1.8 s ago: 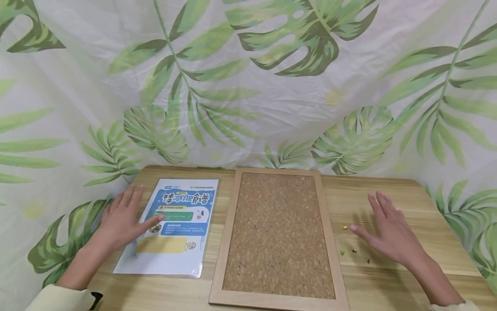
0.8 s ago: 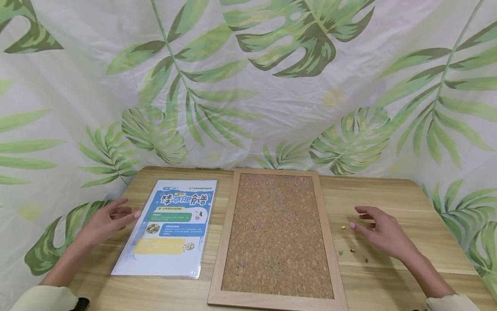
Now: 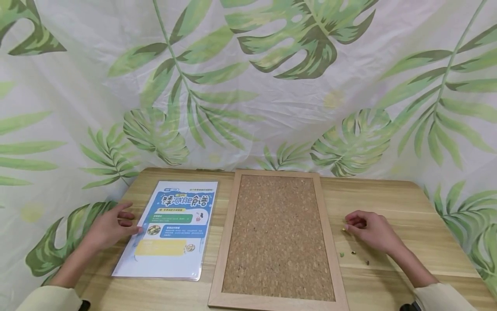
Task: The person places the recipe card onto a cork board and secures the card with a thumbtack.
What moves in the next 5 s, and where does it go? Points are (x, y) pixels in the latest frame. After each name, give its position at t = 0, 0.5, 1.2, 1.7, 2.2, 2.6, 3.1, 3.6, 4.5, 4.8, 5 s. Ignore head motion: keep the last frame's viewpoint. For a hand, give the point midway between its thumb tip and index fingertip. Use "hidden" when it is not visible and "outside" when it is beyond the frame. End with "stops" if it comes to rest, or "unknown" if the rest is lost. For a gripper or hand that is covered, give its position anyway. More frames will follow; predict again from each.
laminated recipe card: (172, 227) (173, 228) (173, 227) (176, 228) (176, 227) (175, 226) (175, 231) (171, 227) (217, 211) (234, 215) (245, 217)
left hand: (130, 214) (132, 216) (133, 219) (135, 219) (132, 217) (134, 217) (132, 219) (125, 215) (172, 205) (190, 206) (200, 207)
right hand: (334, 223) (330, 224) (331, 226) (333, 227) (334, 225) (332, 222) (329, 218) (322, 216) (316, 214) (314, 210) (312, 211)

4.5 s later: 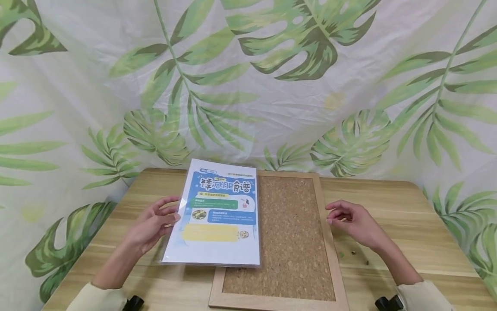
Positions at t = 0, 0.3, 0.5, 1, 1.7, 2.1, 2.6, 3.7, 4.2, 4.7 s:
laminated recipe card: (218, 212) (235, 215) (246, 218) (265, 223) (278, 227) stops
left hand: (173, 206) (191, 207) (201, 208) (222, 213) (234, 222) stops
right hand: (317, 214) (315, 211) (313, 211) (310, 211) (302, 211) (288, 201) (273, 194) (258, 193) (251, 185) (246, 181)

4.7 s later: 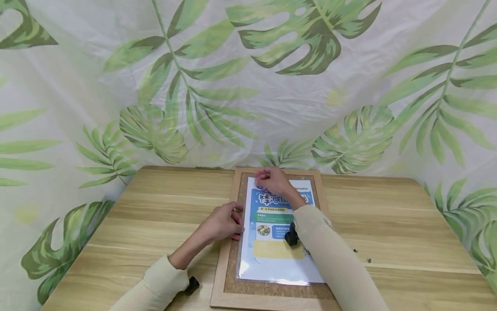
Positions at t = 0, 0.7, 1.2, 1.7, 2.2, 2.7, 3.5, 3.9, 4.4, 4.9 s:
right hand: (246, 179) (243, 177) (242, 176) (242, 176) (242, 175) (241, 175) (240, 176) (248, 176) (266, 182) (285, 195)

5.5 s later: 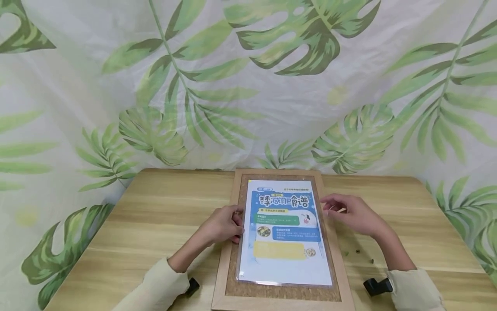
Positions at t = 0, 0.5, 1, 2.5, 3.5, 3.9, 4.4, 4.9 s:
right hand: (312, 205) (321, 215) (332, 227) (343, 252) (334, 228) (326, 217) (316, 205) (308, 195)

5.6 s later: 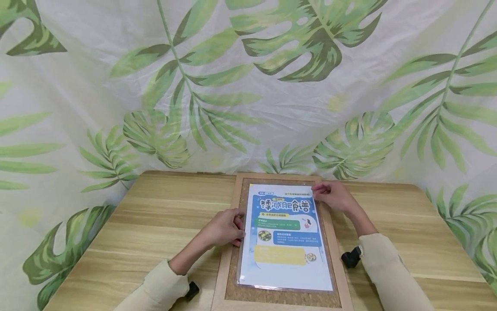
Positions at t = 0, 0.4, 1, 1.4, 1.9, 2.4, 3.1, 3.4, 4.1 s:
right hand: (303, 192) (302, 190) (300, 185) (300, 184) (301, 183) (299, 183) (300, 184) (299, 184) (297, 182)

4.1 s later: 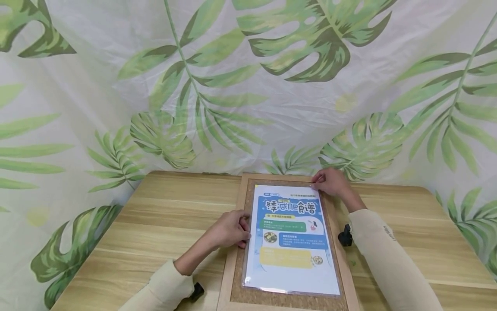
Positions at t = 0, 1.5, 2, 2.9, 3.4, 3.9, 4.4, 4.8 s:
right hand: (302, 183) (304, 185) (304, 186) (303, 185) (306, 185) (321, 203) (331, 227) (335, 241)

